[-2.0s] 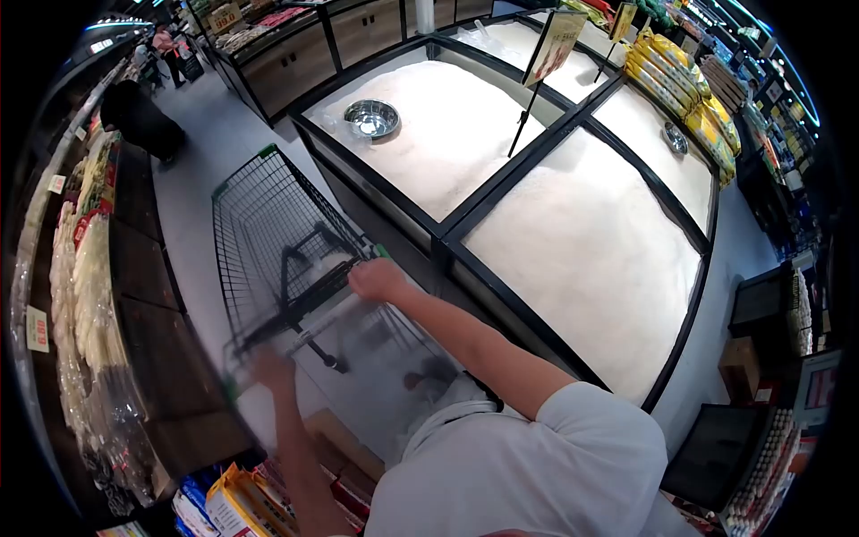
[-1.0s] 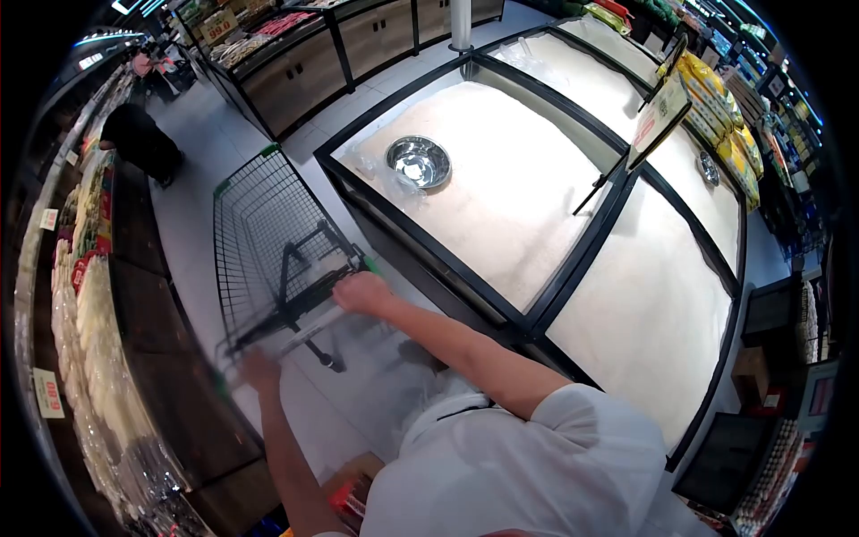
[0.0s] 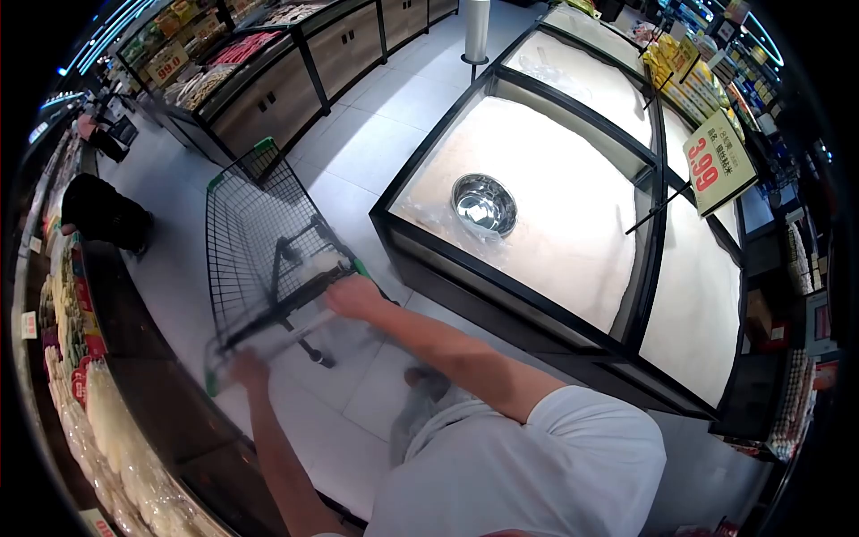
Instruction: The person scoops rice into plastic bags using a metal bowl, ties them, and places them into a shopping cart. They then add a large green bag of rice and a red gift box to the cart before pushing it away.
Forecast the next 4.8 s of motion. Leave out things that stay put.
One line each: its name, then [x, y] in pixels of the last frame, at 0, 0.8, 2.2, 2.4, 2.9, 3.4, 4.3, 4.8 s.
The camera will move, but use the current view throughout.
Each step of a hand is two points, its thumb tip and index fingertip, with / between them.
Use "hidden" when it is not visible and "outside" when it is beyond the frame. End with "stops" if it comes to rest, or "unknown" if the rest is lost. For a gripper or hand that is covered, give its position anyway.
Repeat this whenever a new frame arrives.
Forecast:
wire shopping cart with green trim: [271, 252] [276, 169] [361, 73] [380, 64] [414, 53] [431, 45] [438, 57] [445, 43]
clear plastic bag: [454, 228] [454, 228] [454, 228] [454, 228] [454, 228] [454, 228] [454, 228] [479, 241]
left hand: [255, 363]/[250, 351] [222, 260]/[223, 249] [296, 98]/[301, 95] [314, 83]/[318, 81] [351, 60]/[355, 59] [373, 49]/[376, 45] [383, 41]/[394, 36] [454, 41]/[463, 41]
right hand: [331, 300]/[340, 300] [301, 215]/[306, 217] [359, 83]/[363, 90] [375, 72]/[378, 79] [407, 58]/[409, 64] [424, 44]/[427, 47] [492, 154]/[501, 163] [477, 223]/[473, 236]

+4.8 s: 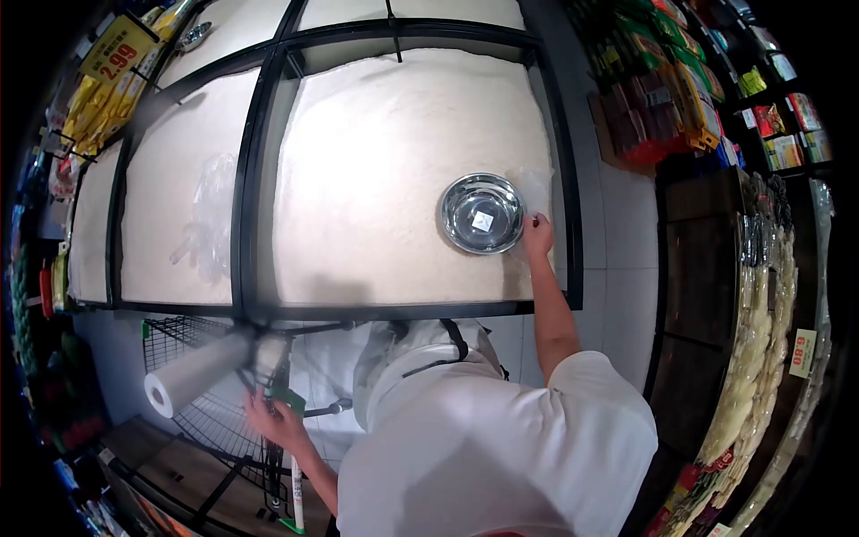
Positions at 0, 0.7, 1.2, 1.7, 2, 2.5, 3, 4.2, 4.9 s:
stainless steel bowl: [482, 213] [482, 213] [482, 213] [482, 213] [482, 213] [482, 213] [482, 213] [482, 213] [462, 183]
clear plastic bag: [534, 208] [347, 246] [341, 250] [363, 248] [353, 247] [335, 262] [362, 246] [349, 229] [335, 227]
left hand: [271, 402]/[259, 387] [332, 244]/[349, 233] [352, 254]/[342, 242] [356, 261]/[351, 255] [292, 260]/[301, 255] [284, 245]/[294, 242] [337, 268]/[348, 269] [332, 265]/[319, 240] [336, 267]/[299, 239]
right hand: [523, 216]/[532, 215] [381, 263]/[380, 254] [361, 241]/[357, 237] [364, 249]/[362, 219] [406, 226]/[400, 215] [361, 256]/[352, 249] [383, 218]/[376, 220] [415, 216]/[410, 231] [464, 219]/[460, 217]

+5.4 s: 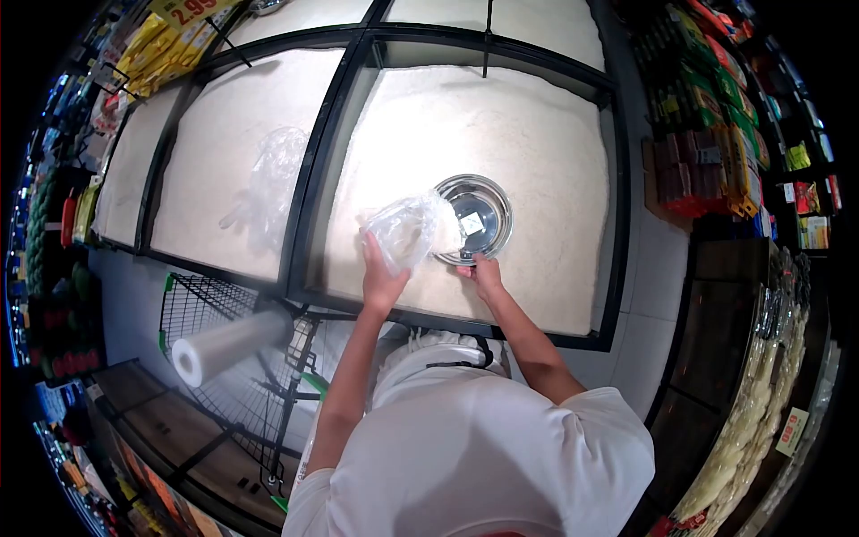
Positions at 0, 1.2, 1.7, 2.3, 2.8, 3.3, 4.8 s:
stainless steel bowl: [470, 219] [432, 212] [395, 222] [480, 209] [479, 209] [407, 220] [541, 238]
clear plastic bag: [409, 231] [404, 230] [395, 248] [400, 232] [401, 231] [390, 241] [397, 234]
left hand: [406, 269]/[365, 231] [425, 252]/[382, 214] [412, 255]/[369, 225] [407, 264]/[362, 231] [408, 265]/[365, 230] [408, 259]/[363, 228] [396, 259]/[361, 231]
right hand: [474, 253]/[466, 254] [457, 251]/[470, 231] [438, 253]/[453, 216] [492, 248]/[512, 230] [488, 248]/[480, 245] [441, 256]/[457, 227] [432, 213]/[430, 221]

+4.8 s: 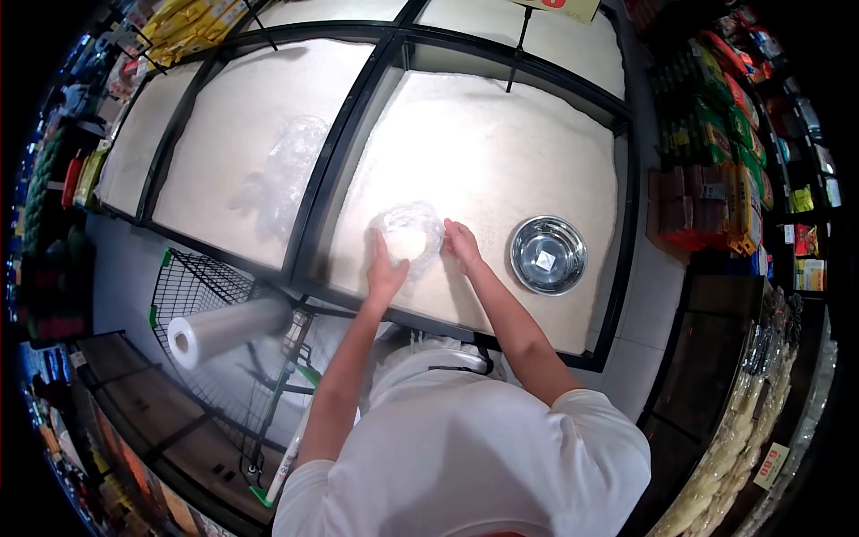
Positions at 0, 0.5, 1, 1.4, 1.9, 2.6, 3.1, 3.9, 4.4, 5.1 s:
clear plastic bag: [409, 236] [419, 226] [434, 226] [444, 226] [450, 234] [453, 247] [457, 229] [466, 249] [486, 265] [452, 265]
left hand: [406, 261]/[375, 229] [382, 230]/[373, 204] [374, 213]/[368, 180] [389, 219]/[379, 183] [395, 244]/[412, 217] [398, 248]/[404, 214] [381, 211]/[387, 180] [441, 221]/[441, 223] [512, 312]/[533, 300] [462, 239]/[449, 201]
right hand: [446, 220]/[442, 227] [469, 202]/[466, 205] [510, 204]/[506, 200] [529, 209]/[526, 203] [498, 236]/[495, 228] [507, 246]/[505, 242] [543, 193]/[537, 198] [483, 260]/[484, 221] [449, 225]/[447, 220] [438, 258]/[432, 238]

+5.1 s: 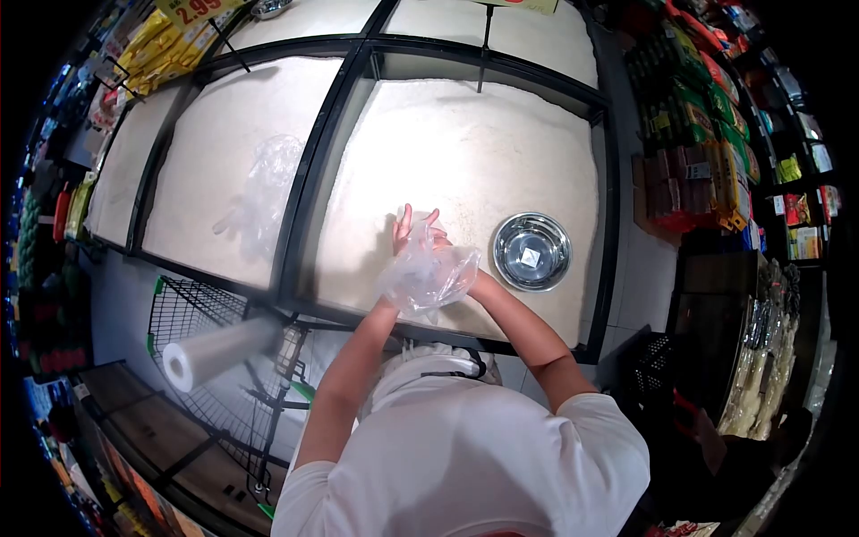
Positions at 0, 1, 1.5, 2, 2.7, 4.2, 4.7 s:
clear plastic bag: [429, 271] [430, 267] [426, 247] [425, 257] [423, 259] [429, 257] [422, 265]
left hand: [439, 245]/[422, 208] [402, 219]/[415, 211] [440, 254]/[421, 227] [407, 263]/[406, 243] [416, 251]/[415, 252] [425, 254]/[424, 241] [418, 242]/[420, 245]
right hand: [415, 265]/[407, 246] [430, 242]/[438, 235] [420, 254]/[425, 243] [424, 257]/[433, 252] [434, 256]/[437, 249] [429, 251]/[431, 246] [429, 253]/[429, 247]

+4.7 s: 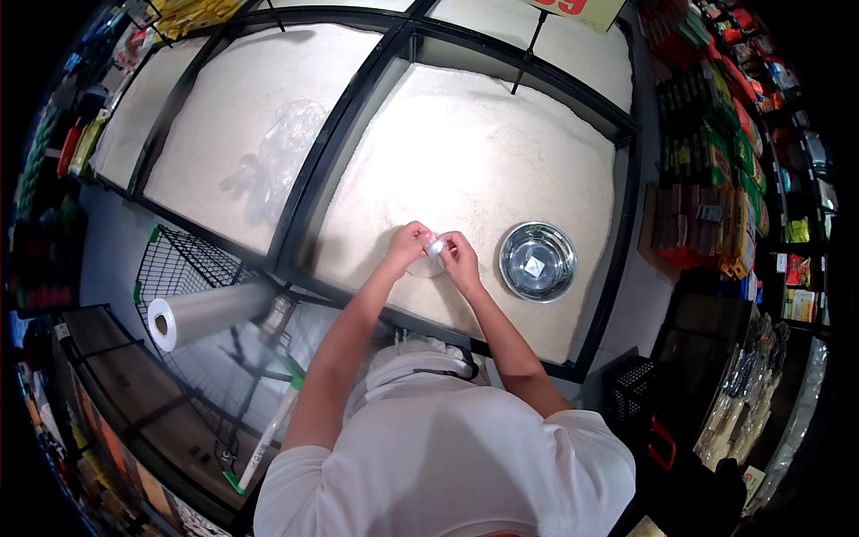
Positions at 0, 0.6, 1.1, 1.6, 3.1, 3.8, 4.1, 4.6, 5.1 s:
wire shopping cart with green trim: [215, 349] [215, 349] [215, 349] [215, 349] [205, 359] [197, 348] [178, 338] [154, 301] [133, 280]
clear plastic bag: [429, 256] [429, 255] [382, 290] [213, 443] [187, 386] [128, 431] [128, 431] [128, 431] hidden
left hand: [429, 232]/[431, 236] [422, 227]/[426, 230] [405, 265]/[405, 249] [230, 408]/[233, 399] [221, 370]/[224, 371] [202, 437]/[195, 433] [187, 429]/[177, 426] [148, 388]/[146, 388] [122, 351]/[122, 350]
right hand: [439, 245]/[440, 240] [440, 240]/[443, 234] [418, 262]/[417, 254] [249, 403]/[234, 397] [252, 395]/[246, 391] [227, 392]/[219, 388] [198, 370]/[192, 366] [153, 312]/[152, 308] [124, 269]/[126, 267]

